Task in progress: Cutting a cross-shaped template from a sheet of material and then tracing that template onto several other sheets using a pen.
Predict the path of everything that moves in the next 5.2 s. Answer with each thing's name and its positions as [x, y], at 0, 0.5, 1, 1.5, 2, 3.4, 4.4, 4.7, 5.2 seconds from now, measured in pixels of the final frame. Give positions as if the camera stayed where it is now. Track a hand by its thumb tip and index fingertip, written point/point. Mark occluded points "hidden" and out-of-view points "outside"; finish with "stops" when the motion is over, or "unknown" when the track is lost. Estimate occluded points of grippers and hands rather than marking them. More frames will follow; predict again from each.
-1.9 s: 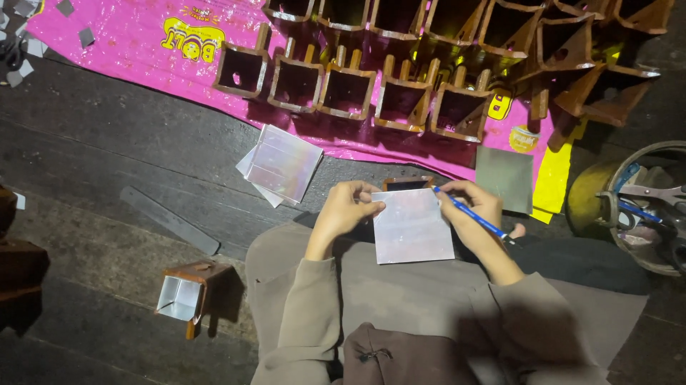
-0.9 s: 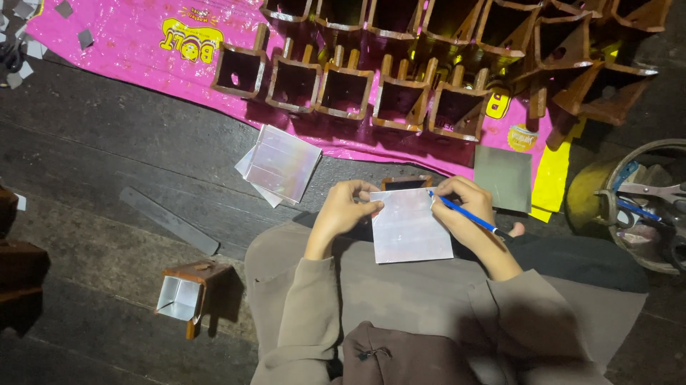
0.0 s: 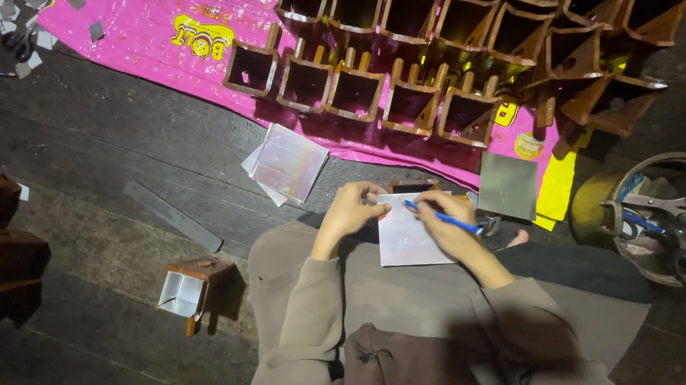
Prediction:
square silver metal sheet: [415, 229] [415, 230] [414, 229] [415, 229] [415, 228] [467, 157] [406, 218] [401, 220] [411, 228]
blue pen: [445, 218] [436, 218] [435, 217] [438, 215] [438, 213] [547, 184] [471, 195] stops
brown wooden holder with peg: [414, 187] [414, 187] [414, 187] [414, 187] [414, 187] [413, 206] [408, 182] stops
left hand: [387, 209]/[383, 197] [389, 208]/[383, 196] [388, 209]/[383, 197] [389, 208]/[383, 196] [388, 209]/[382, 196] [398, 193]/[397, 179] [382, 188]/[378, 184] [387, 195]/[379, 181] [389, 209]/[381, 195]
right hand: [421, 203]/[416, 202] [411, 204]/[409, 200] [409, 206]/[409, 204] [413, 204]/[410, 202] [414, 202]/[412, 199] [527, 165]/[540, 166] [444, 190]/[448, 184] [440, 196]/[443, 189] [445, 194]/[443, 188]

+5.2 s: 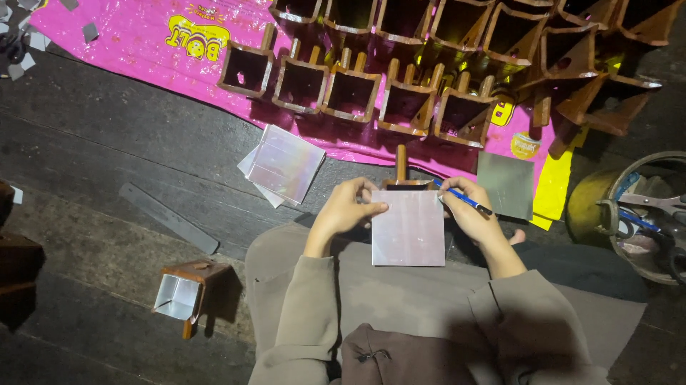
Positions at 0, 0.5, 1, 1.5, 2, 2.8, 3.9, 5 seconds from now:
blue pen: [463, 198] [469, 212] [470, 219] [469, 220] [471, 216] [449, 214] [431, 215] [433, 210]
right hand: [441, 194]/[439, 188] [446, 190]/[446, 184] [439, 197]/[439, 190] [438, 202]/[437, 198] [438, 199]/[439, 199] [422, 202]/[419, 191] [407, 205]/[400, 202] [411, 198]/[403, 194]

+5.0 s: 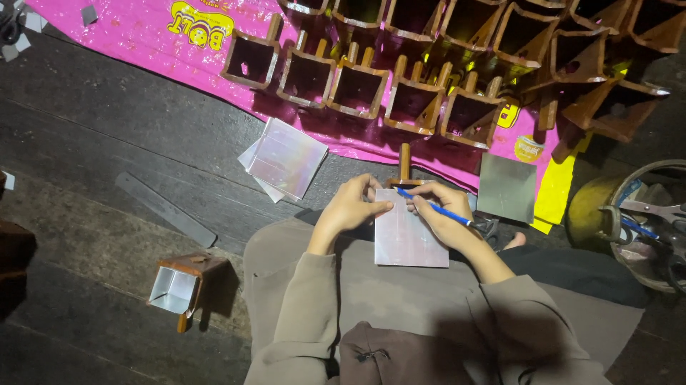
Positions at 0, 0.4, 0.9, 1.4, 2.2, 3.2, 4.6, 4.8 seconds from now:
square silver metal sheet: [411, 227] [411, 227] [407, 178] [422, 166] [464, 163] [427, 176] [406, 211] [406, 212]
blue pen: [438, 210] [438, 208] [475, 191] [518, 201] [545, 191] [518, 197] [472, 201] [488, 198]
brown wooden holder with peg: [407, 183] [407, 183] [407, 183] [407, 183] [412, 206] [417, 172] stops
left hand: [390, 204]/[379, 193] [390, 206]/[380, 194] [369, 167]/[362, 160] [376, 167]/[367, 162] [401, 190]/[397, 177] [369, 176]/[374, 168] [389, 188]/[382, 175] [388, 189]/[381, 176]
right hand: [417, 197]/[408, 193] [414, 197]/[408, 192] [456, 178]/[453, 167] [492, 187]/[479, 172] [522, 164]/[526, 163] [480, 172]/[480, 168] [447, 189]/[443, 188] [482, 172]/[472, 166]

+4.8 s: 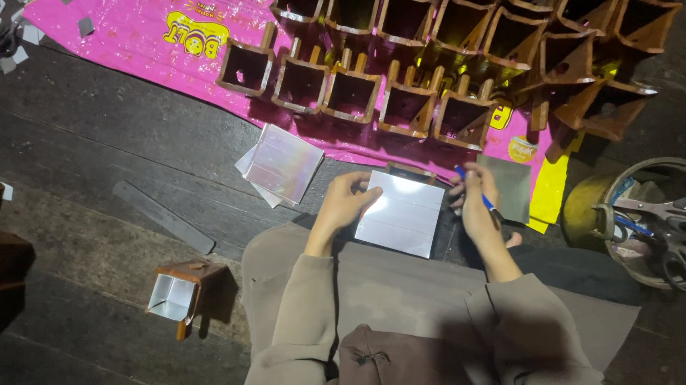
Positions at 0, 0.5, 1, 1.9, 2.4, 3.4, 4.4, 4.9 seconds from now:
blue pen: [481, 198] [477, 216] [468, 220] [469, 220] [471, 217] [428, 215] [431, 209] [431, 209]
right hand: [474, 172]/[465, 167] [450, 190]/[451, 182] [441, 201]/[439, 194] [442, 199]/[437, 193] [443, 199]/[440, 194] [409, 204]/[403, 191] [409, 198]/[401, 189] [409, 198]/[402, 190]

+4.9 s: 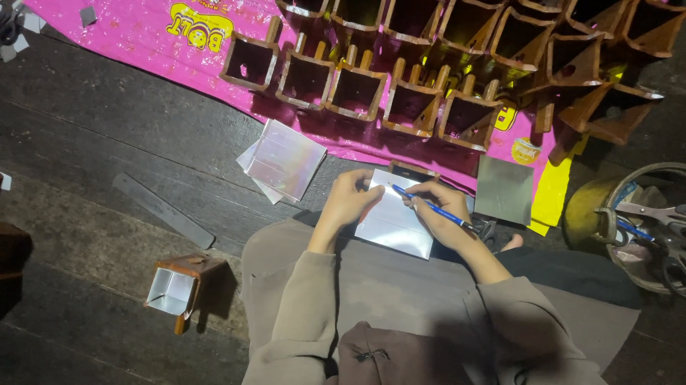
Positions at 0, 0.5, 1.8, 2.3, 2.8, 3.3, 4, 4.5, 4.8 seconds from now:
square silver metal sheet: [400, 214] [399, 214] [402, 210] [397, 175] [364, 164] [374, 163] stops
blue pen: [435, 209] [440, 205] [482, 161] stops
black-handled scissors: [485, 230] [485, 230] [474, 231] [465, 252] [444, 214] [428, 233] stops
left hand: [380, 187]/[376, 175] [382, 189]/[377, 178] [381, 186]/[376, 177] [374, 190]/[364, 174] [368, 192]/[366, 198] [380, 197]/[377, 192] [377, 197]/[382, 194] stops
right hand: [413, 197]/[406, 189] [418, 192]/[411, 183] [480, 229]/[486, 224] [468, 241]/[459, 235] [439, 215]/[445, 189] [428, 247]/[419, 216] [425, 249]/[416, 218] [422, 245]/[416, 217] [424, 243]/[418, 216]

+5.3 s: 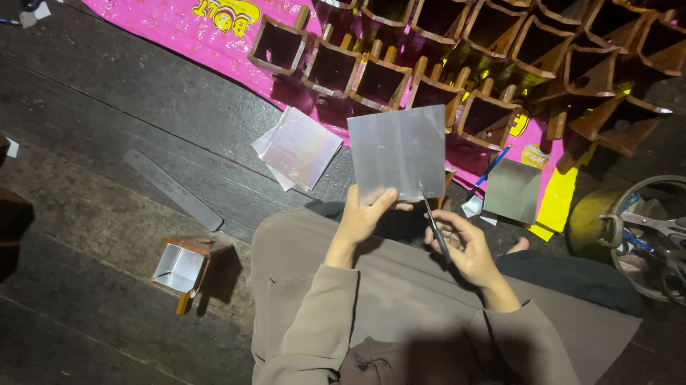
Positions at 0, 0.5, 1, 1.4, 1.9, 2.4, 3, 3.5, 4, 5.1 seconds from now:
square silver metal sheet: [398, 154] [412, 162] [413, 164] [414, 159] [378, 140] [411, 149] [418, 147] [417, 147] [419, 148] [430, 157]
left hand: [401, 189]/[406, 197] [417, 198]/[417, 207] [414, 198]/[405, 208] [417, 195]/[410, 197] [370, 163]/[362, 165] [392, 181]/[391, 176] [406, 184]/[401, 171] [407, 184]/[402, 173] [409, 185]/[404, 174] [416, 194]/[413, 188]

